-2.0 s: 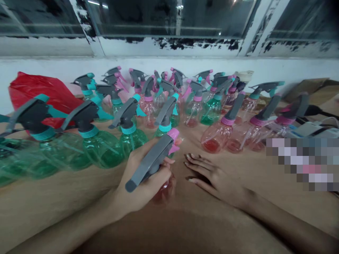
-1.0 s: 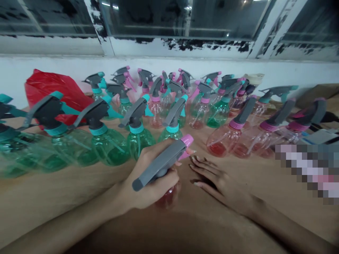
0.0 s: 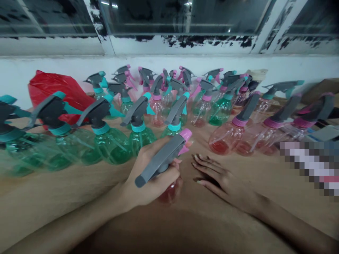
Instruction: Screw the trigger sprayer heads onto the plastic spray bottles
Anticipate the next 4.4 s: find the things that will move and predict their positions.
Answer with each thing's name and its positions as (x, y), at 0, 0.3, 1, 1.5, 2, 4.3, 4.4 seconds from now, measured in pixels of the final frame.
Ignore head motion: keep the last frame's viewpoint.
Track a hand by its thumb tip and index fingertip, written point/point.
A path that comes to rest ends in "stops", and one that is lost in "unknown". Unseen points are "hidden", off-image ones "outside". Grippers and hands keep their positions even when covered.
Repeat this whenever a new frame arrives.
left hand: (172, 166)/(190, 154) (173, 162)/(183, 160) (173, 165)/(178, 165) (173, 162)/(182, 161) (173, 163)/(186, 154) (169, 162)/(178, 160) unknown

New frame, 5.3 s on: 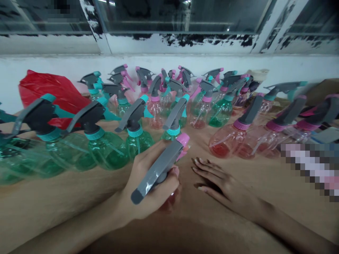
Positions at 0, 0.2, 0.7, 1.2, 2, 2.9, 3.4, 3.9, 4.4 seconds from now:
pink spray bottle with grey trigger head: (165, 179) (166, 179) (164, 178) (162, 177) (164, 176) (219, 162) (208, 136) (206, 133) (206, 133)
right hand: (203, 188)/(192, 169) (203, 188)/(193, 169) (203, 188)/(193, 169) (202, 189)/(193, 169) (201, 188)/(192, 168) (209, 188)/(212, 165) (205, 151)/(212, 131) (220, 149)/(221, 133) (232, 142)/(245, 122)

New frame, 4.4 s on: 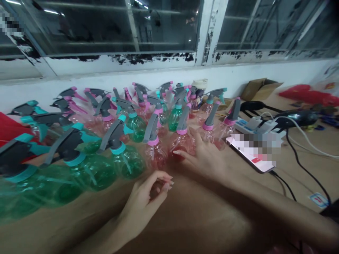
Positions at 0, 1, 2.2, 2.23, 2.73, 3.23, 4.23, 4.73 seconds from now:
pink spray bottle with grey trigger head: (182, 135) (127, 210) (88, 219) (88, 219) (90, 218) (91, 213) (91, 216) (89, 219)
left hand: (167, 185)/(170, 184) (141, 226)/(133, 191) (105, 210)/(119, 187) (105, 210)/(119, 187) (104, 210)/(99, 212) (107, 205)/(121, 181) (105, 208)/(121, 188) (100, 208)/(111, 199)
right hand: (179, 150)/(189, 130) outside/(131, 206) (152, 213)/(143, 199) (152, 213)/(143, 199) (152, 213)/(143, 201) (153, 213)/(144, 199) stops

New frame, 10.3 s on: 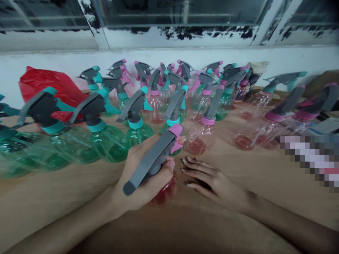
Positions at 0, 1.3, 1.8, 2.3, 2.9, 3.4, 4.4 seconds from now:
pink spray bottle with grey trigger head: (158, 169) (159, 171) (158, 171) (181, 172) (268, 153) (239, 125) (235, 121)
pink spray bottle with grey trigger head: (268, 122) (268, 122) (268, 122) (268, 122) (268, 122) (268, 122) (334, 96)
left hand: (170, 162)/(170, 161) (169, 163)/(169, 165) (171, 162)/(184, 151) (194, 160)/(197, 160) (298, 159)/(282, 122) (226, 175)/(230, 160) (234, 175)/(241, 170)
right hand: (192, 187)/(182, 173) (192, 188)/(182, 173) (192, 187)/(181, 173) (201, 223)/(193, 168) (243, 183)/(247, 155) (232, 139)/(238, 121) (268, 124)/(279, 111)

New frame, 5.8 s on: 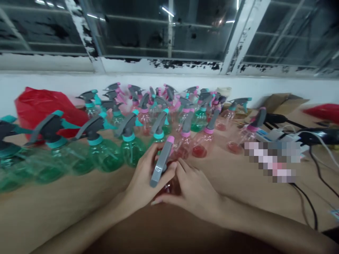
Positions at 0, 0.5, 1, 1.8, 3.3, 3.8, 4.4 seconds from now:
pink spray bottle with grey trigger head: (166, 171) (145, 177) (143, 177) (141, 178) (141, 176) stops
left hand: (173, 163)/(171, 152) (152, 170)/(157, 159) (150, 173)/(158, 161) (148, 172)/(152, 171) (149, 174)/(159, 160) (148, 171)/(147, 170) (147, 170)/(155, 165)
right hand: (153, 203)/(168, 173) (161, 212)/(157, 172) (171, 200)/(162, 178) (173, 208)/(164, 178) (173, 197)/(163, 178) unknown

